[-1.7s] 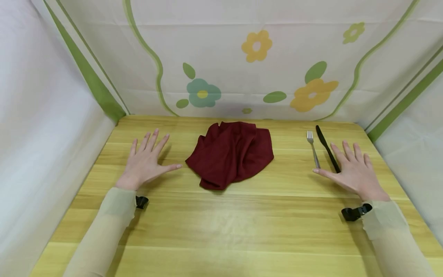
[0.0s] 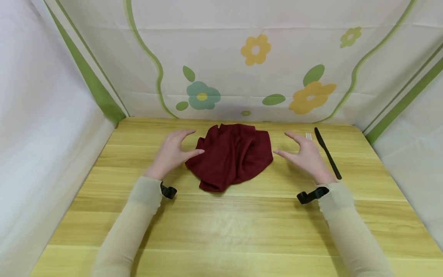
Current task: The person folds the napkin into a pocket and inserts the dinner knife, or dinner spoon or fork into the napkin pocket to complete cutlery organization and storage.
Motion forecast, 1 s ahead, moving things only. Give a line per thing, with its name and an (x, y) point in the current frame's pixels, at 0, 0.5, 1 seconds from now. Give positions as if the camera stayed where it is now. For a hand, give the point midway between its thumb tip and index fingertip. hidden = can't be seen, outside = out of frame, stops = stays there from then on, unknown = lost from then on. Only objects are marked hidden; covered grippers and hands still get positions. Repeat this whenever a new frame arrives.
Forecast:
left hand: (199, 141) (223, 131) (227, 132)
right hand: (282, 141) (262, 135) (254, 137)

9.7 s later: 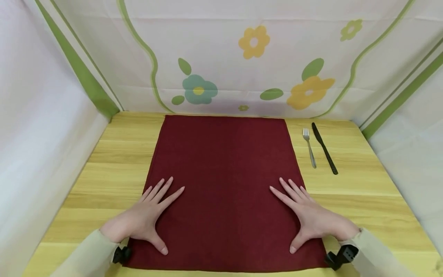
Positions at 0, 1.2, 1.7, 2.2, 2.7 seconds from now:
left hand: (176, 219) (172, 118) (167, 115) (168, 117) unknown
right hand: (281, 219) (290, 119) (286, 119) (286, 120) unknown

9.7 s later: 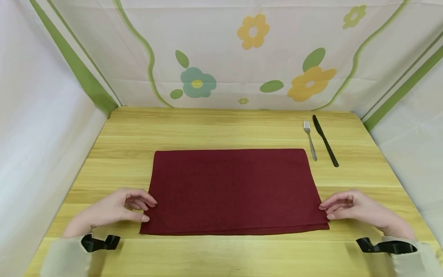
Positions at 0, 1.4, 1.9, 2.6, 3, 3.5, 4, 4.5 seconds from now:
dark red cloth napkin: (233, 191) (231, 174) (232, 173) (231, 164) stops
left hand: (149, 215) (158, 183) (148, 202) (154, 184) (149, 178) (149, 187) (147, 187) (149, 146)
right hand: (330, 213) (315, 186) (320, 194) (316, 185) (319, 185) (318, 190) (317, 191) (316, 156)

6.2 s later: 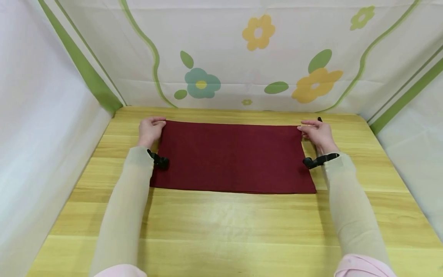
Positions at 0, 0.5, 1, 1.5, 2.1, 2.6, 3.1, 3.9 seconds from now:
left hand: (163, 119) (195, 116) (247, 133) (277, 135) (290, 125) (297, 129) (302, 127) unknown
right hand: (302, 124) (309, 138) (317, 165) (321, 180) (317, 186) stops

